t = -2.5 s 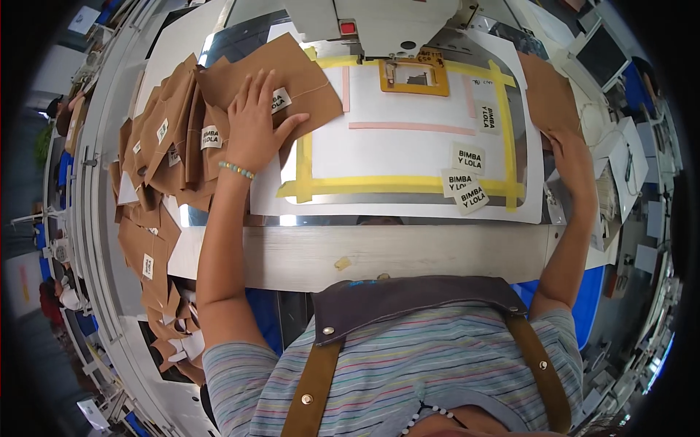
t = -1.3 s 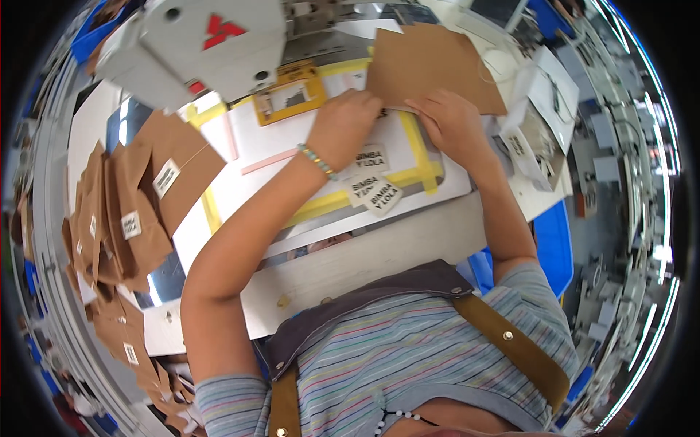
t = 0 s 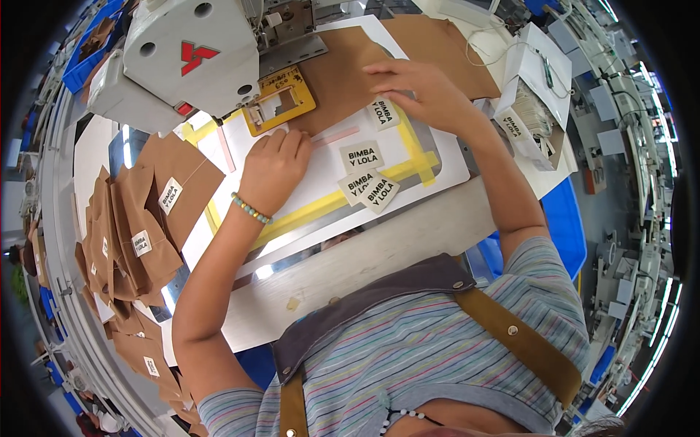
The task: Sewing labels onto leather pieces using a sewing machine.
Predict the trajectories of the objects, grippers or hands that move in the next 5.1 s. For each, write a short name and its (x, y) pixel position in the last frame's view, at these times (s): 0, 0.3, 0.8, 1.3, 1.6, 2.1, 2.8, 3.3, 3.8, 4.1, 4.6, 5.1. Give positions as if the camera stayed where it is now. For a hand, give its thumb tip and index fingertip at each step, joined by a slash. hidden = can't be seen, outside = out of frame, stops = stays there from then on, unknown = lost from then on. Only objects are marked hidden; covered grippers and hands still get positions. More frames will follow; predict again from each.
brown leather piece: (334, 79) (284, 115) (280, 122) (278, 124) (281, 124) stops
white BIMBA Y LOLA label: (380, 193) (380, 193) (380, 193) (380, 193) (380, 193) (380, 193) (380, 193) (378, 193) (330, 121) (294, 106) (281, 108) (279, 109)
left hand: (296, 152)/(303, 139) (240, 176)/(246, 157) (259, 203)/(257, 171) (250, 198)/(251, 164) (251, 201)/(246, 164) (250, 201)/(245, 167) (251, 201)/(247, 172) (250, 198)/(247, 171) (252, 206)/(252, 177) (258, 190)/(257, 163) (266, 156)/(260, 121) (270, 149)/(265, 119)
right hand: (388, 91)/(377, 88) (349, 128)/(335, 112) (359, 156)/(348, 118) (360, 158)/(344, 122) (356, 154)/(343, 118) (360, 151)/(340, 113) (364, 156)/(347, 125) (386, 183)/(376, 170) (340, 111)/(337, 109) (297, 93)/(297, 93) (285, 94)/(282, 92) (296, 87)/(293, 85)

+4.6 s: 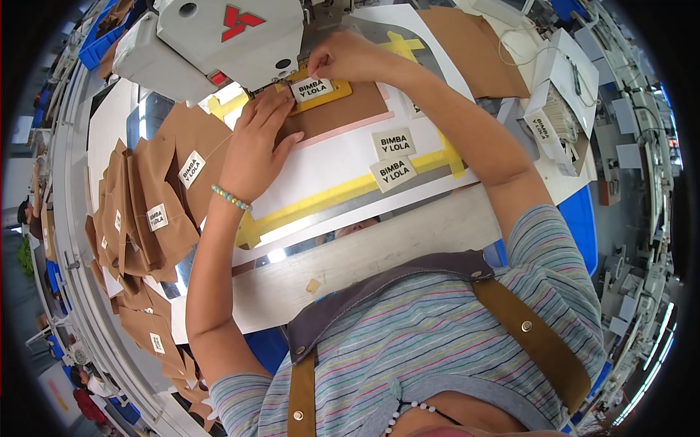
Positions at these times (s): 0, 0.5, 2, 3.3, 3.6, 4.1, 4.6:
white BIMBA Y LOLA label: (312, 88) (311, 89) (304, 92) (304, 75) stops
left hand: (294, 136)/(291, 100) (298, 129)/(295, 98) (270, 131)/(270, 104) (260, 136)/(257, 112) (271, 129)/(272, 102) (279, 130)/(280, 106) (279, 131)/(285, 103)
right hand: (316, 75)/(313, 73) (328, 68)/(325, 67) (332, 89)/(305, 96) (349, 59)/(329, 55) (420, 17)/(413, 14) (412, 24)/(403, 23) (409, 27)/(399, 27)

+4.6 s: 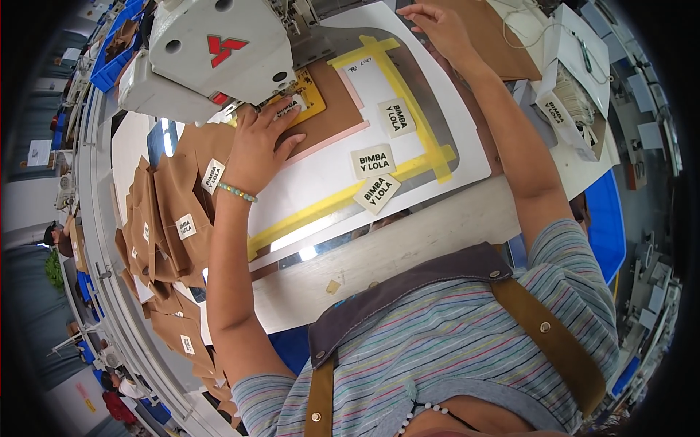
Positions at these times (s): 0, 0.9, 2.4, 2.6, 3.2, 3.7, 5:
brown leather piece: (312, 118) (312, 118) (314, 114) (306, 126) (308, 140) (275, 163) (213, 166)
brown leather piece: (492, 42) (492, 42) (492, 42) (492, 42) (492, 42) (492, 42) (475, 40)
white BIMBA Y LOLA label: (290, 108) hidden (311, 95) (300, 116) (313, 122) (272, 154) (210, 166)
left hand: (294, 137)/(297, 109) (289, 122)/(286, 97) (282, 130)/(274, 127) (280, 152)/(273, 150) (301, 169)/(294, 165) (245, 206)/(237, 192) (200, 200)/(182, 192)
right hand: (410, 21)/(400, 23) (407, 23)/(396, 21) (362, 123)/(362, 114) (373, 124)/(372, 119) (372, 121)/(353, 114) (408, 135)/(407, 126) (487, 72)/(483, 64)

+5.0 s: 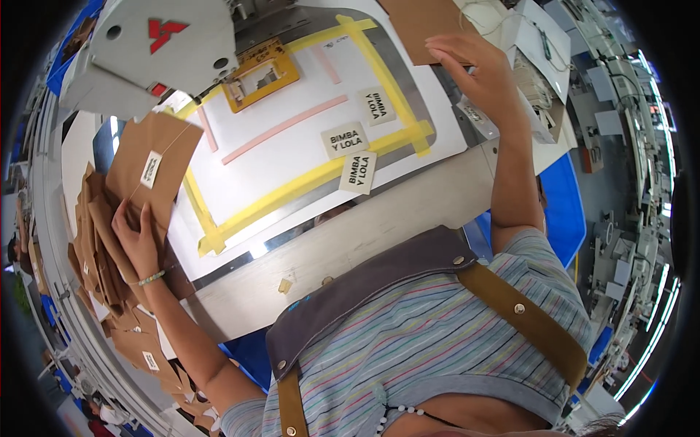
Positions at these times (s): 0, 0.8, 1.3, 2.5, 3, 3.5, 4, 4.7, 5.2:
brown leather piece: (153, 169) (148, 155) (147, 163) stops
brown leather piece: (427, 24) outside (361, 41) (260, 99) (257, 95) (254, 101) stops
white BIMBA Y LOLA label: (375, 106) (375, 106) (375, 106) (375, 106) (375, 106) hidden hidden (375, 103) (295, 118)
left hand: (142, 207)/(125, 201) (157, 176)/(138, 159) (304, 115)/(308, 90) (231, 181)/(229, 147) (225, 181)/(222, 147) (233, 181)/(227, 155) (225, 182)/(221, 157) (230, 180)/(228, 152) (287, 119)/(288, 117)
right hand: (437, 54)/(434, 46) (436, 16)/(432, 12) (334, 101)/(326, 97) (345, 126)/(330, 91) (347, 132)/(327, 89) (349, 133)/(328, 97) (349, 124)/(328, 91) (373, 93)/(369, 83) (305, 99)/(294, 89)

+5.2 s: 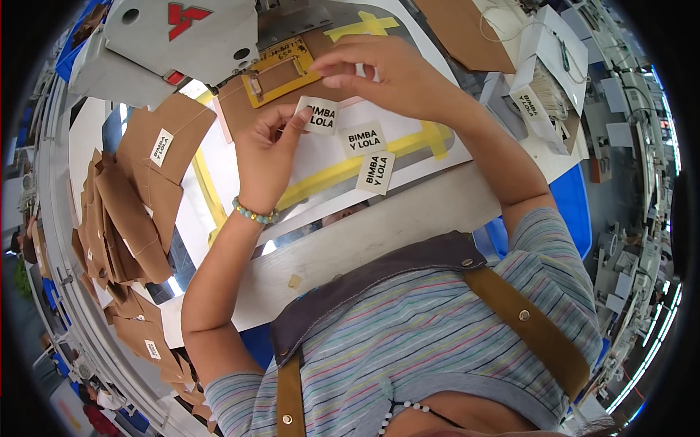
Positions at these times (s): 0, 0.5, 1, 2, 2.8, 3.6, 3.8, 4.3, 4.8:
white BIMBA Y LOLA label: (318, 116) (301, 86) (275, 77) (276, 77) (272, 78) (271, 79) (266, 77) (268, 60) (249, 79)
left hand: (309, 116)/(309, 113) (269, 109)/(268, 104) (262, 112)/(263, 99) (273, 113)/(264, 88) (251, 119)/(246, 90) (240, 124)/(234, 98) (238, 124)/(232, 98) (234, 129)/(227, 104) (245, 122)/(239, 94)
right hand: (329, 97)/(318, 86) (313, 77)/(307, 70) (289, 63)/(286, 62) (309, 77)/(299, 72) (298, 79)/(274, 88) (295, 81)/(275, 87) (293, 79)/(273, 85) (297, 69)/(276, 70) outside

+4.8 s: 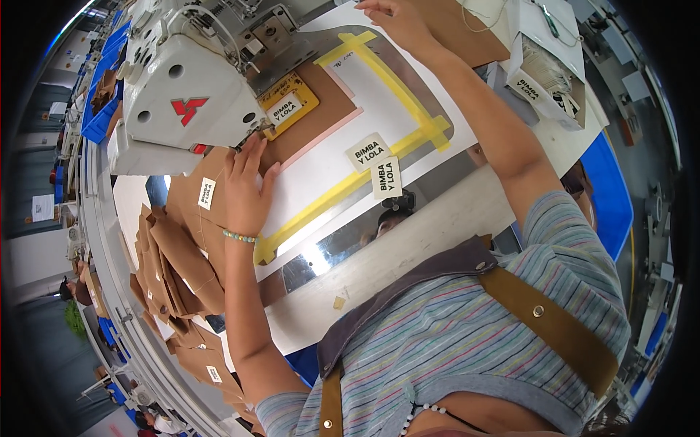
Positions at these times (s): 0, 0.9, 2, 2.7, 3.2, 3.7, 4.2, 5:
brown leather piece: (301, 120) (301, 120) (301, 120) (285, 144) (283, 162) (214, 194) (220, 186) (216, 191)
brown leather piece: (462, 31) (462, 31) (462, 31) (462, 31) (462, 31) (462, 31) (420, 11) (375, 64)
white BIMBA Y LOLA label: (284, 109) (284, 109) (284, 109) (284, 109) (292, 149) (215, 200) (212, 186) (211, 190)
left hand: (274, 166)/(262, 142) (281, 162)/(277, 139) (253, 173)/(233, 154) (266, 173)/(247, 150) (278, 192)/(275, 190) (211, 240)/(205, 239) (234, 212)/(216, 189) (343, 137)/(335, 95)
right hand: (364, 14)/(358, 10) (357, 27)/(354, 25) (354, 31)/(349, 27) (345, 135)/(335, 124) (330, 149)/(323, 146) (387, 67)/(384, 59) (445, 35)/(443, 33) (362, 116)/(349, 113)

